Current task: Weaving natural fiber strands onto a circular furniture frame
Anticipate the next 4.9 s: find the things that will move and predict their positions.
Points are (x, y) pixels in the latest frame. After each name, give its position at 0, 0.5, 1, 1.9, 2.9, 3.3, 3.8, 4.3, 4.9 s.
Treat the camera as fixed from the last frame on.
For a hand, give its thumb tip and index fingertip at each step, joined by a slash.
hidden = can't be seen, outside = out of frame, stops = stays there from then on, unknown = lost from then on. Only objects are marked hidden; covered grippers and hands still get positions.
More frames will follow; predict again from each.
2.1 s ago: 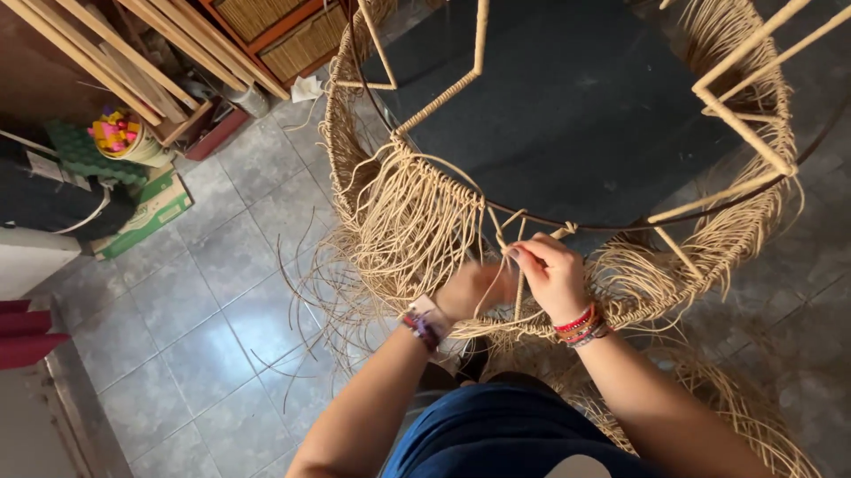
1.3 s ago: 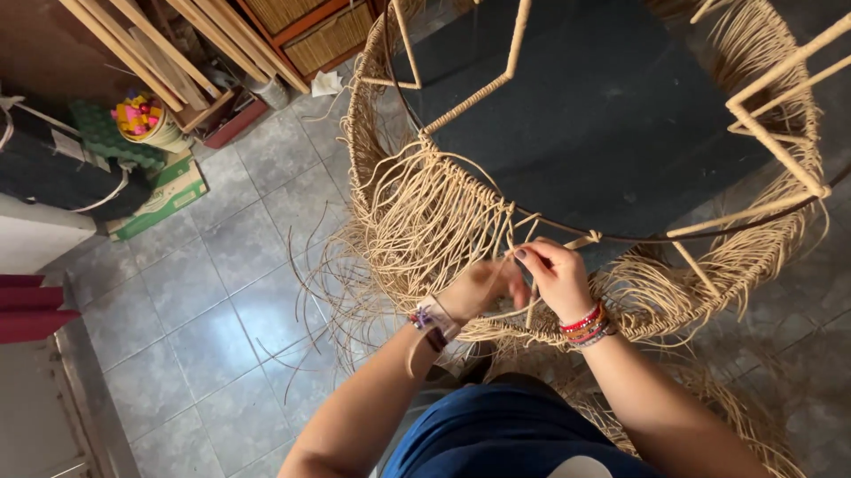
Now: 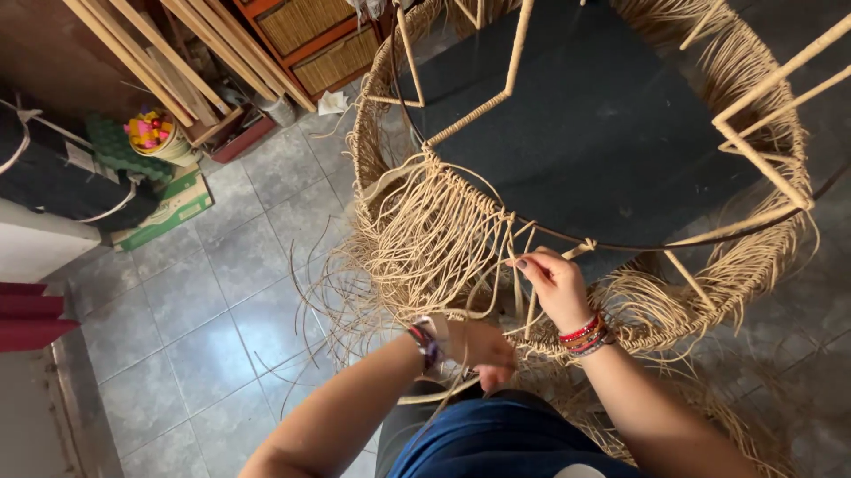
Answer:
tan fiber strand: (508, 262) (510, 259) (507, 261) (509, 263) (540, 239) (539, 242) (532, 247) (522, 261) (511, 269)
left hand: (507, 377)/(502, 368) (496, 362)/(494, 363) (508, 289)/(514, 280) (486, 297)/(470, 304) (537, 199)/(538, 207) (538, 181)/(541, 184) (538, 176)/(538, 182) (519, 264)/(525, 264) (516, 281)/(525, 299)
right hand: (513, 259)/(509, 260) (515, 259)/(509, 261) (510, 257)/(506, 259) (515, 259)/(505, 265) (548, 267)/(536, 257) (541, 283)/(536, 280) (539, 294)/(532, 289) (526, 304)/(514, 295) (557, 266)/(557, 258)

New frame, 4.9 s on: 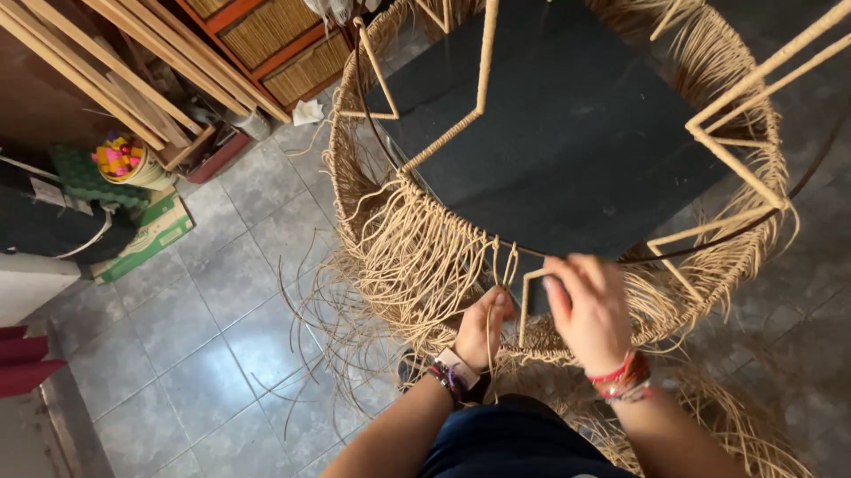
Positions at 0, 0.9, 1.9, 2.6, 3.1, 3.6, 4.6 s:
tan fiber strand: (500, 285) (449, 294) hidden hidden hidden hidden hidden
left hand: (506, 297)/(515, 315) (423, 348)/(420, 337) outside outside outside outside outside
right hand: (545, 281)/(545, 273) (491, 247)/(494, 230) outside outside outside outside outside

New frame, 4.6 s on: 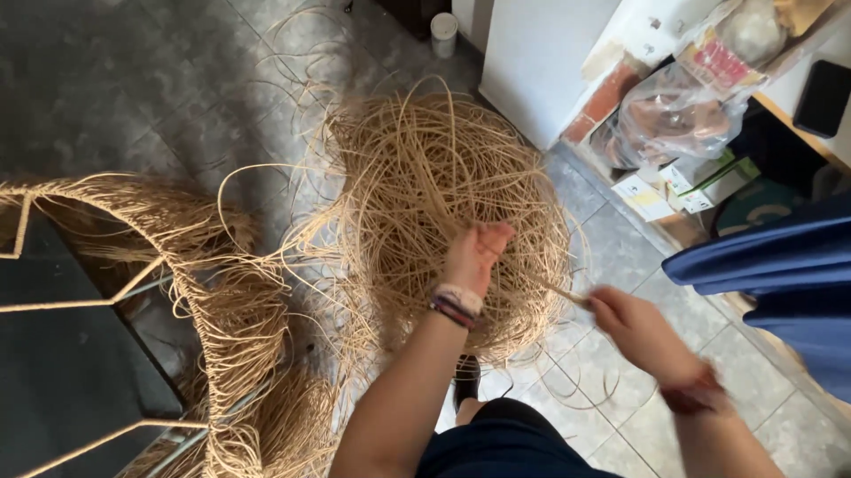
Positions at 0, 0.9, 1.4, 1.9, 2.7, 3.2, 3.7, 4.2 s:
tan fiber strand: (558, 292) (478, 264) (462, 278) (470, 274) (475, 336) (497, 356) (517, 378) (502, 346)
left hand: (472, 224)/(483, 232) (456, 239)/(469, 244) (457, 283)/(463, 277) (461, 271)/(458, 267) (496, 349)/(499, 377) (426, 289)/(442, 285) (428, 282)/(442, 263) (452, 294)/(468, 289)
right hand: (586, 305)/(581, 314) (485, 266)/(481, 265) (538, 261)/(525, 241) (518, 301)/(504, 292) (476, 295)/(456, 302) (545, 367)/(530, 378) (552, 388)/(533, 388) (529, 364)/(511, 360)

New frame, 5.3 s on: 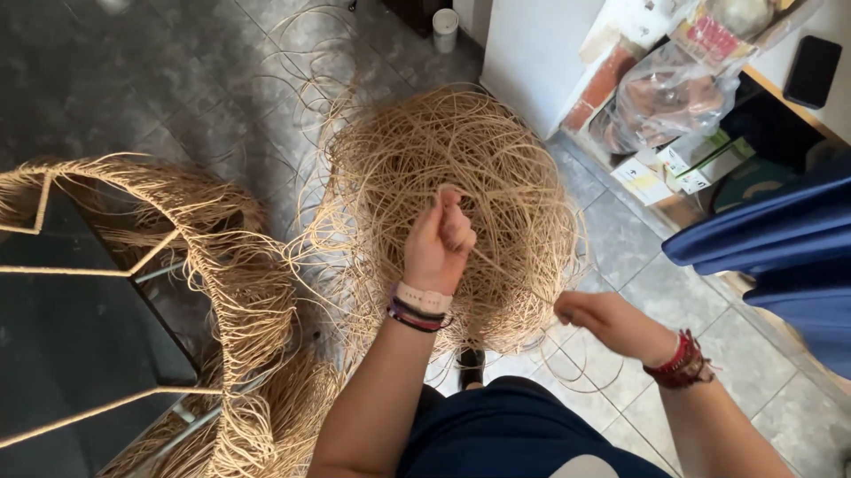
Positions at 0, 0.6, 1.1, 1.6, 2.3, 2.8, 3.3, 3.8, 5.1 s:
tan fiber strand: (512, 275) (505, 267) (512, 277) (535, 290) (541, 301) (546, 327) (571, 296) (546, 292) (485, 307)
left hand: (438, 200)/(463, 203) (512, 296)/(509, 294) (467, 232)/(493, 225) (550, 327)/(551, 335) (557, 335)/(558, 348) (443, 220)/(468, 252) (539, 267)/(565, 261) (553, 310)/(572, 329) (418, 267)/(445, 254)
right hand: (564, 312)/(542, 306) (504, 255)/(487, 253) (526, 297)/(520, 314) (528, 249)/(514, 261) (536, 254)/(508, 255) (591, 357)/(597, 361) (571, 308)/(556, 288) (552, 289)/(533, 267) (535, 332)/(530, 337)

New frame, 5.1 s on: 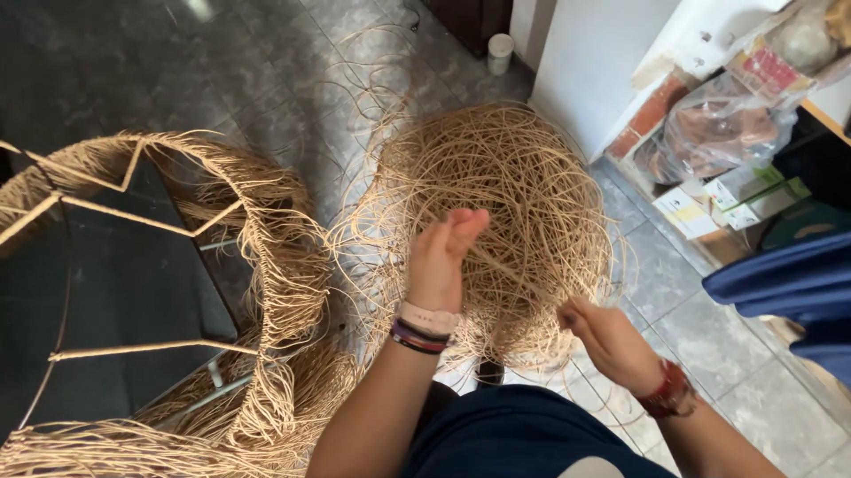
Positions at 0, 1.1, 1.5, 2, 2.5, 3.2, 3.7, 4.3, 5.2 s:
tan fiber strand: (519, 279) (538, 276) (545, 305) (385, 329) (220, 447) outside outside outside (67, 441)
left hand: (463, 229)/(489, 220) (531, 251)/(560, 262) (538, 316)/(524, 299) (321, 383)/(301, 346) outside outside outside outside outside
right hand: (563, 313)/(557, 320) (559, 312)/(548, 317) (556, 311)/(559, 316) (460, 298)/(449, 294) (278, 375)/(281, 374) outside/(115, 471) (98, 449)/(124, 446) (104, 461)/(107, 461) (112, 370)/(113, 382)

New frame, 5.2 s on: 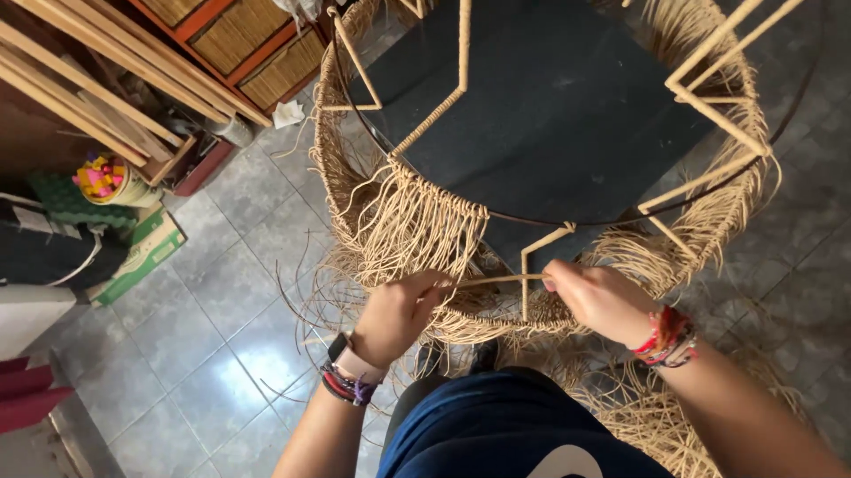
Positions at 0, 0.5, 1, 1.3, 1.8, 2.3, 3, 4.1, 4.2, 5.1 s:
tan fiber strand: (495, 279) (486, 186) (521, 251) (535, 239) (518, 248) (505, 257) (499, 258) (493, 257) stops
left hand: (446, 290)/(456, 275) (505, 254)/(507, 210) (517, 298)/(519, 298) (528, 229)/(523, 223) (520, 294)/(517, 290) (525, 326)/(520, 337) (498, 329)/(509, 346) (503, 307)/(502, 321) (506, 295)/(503, 315) (494, 278)/(508, 285)
right hand: (563, 288)/(545, 283) (519, 199)/(527, 203) (524, 286)/(510, 268) (540, 256)/(539, 251) (532, 258)/(525, 257) (510, 256)/(507, 260) (503, 255)/(497, 260) stops

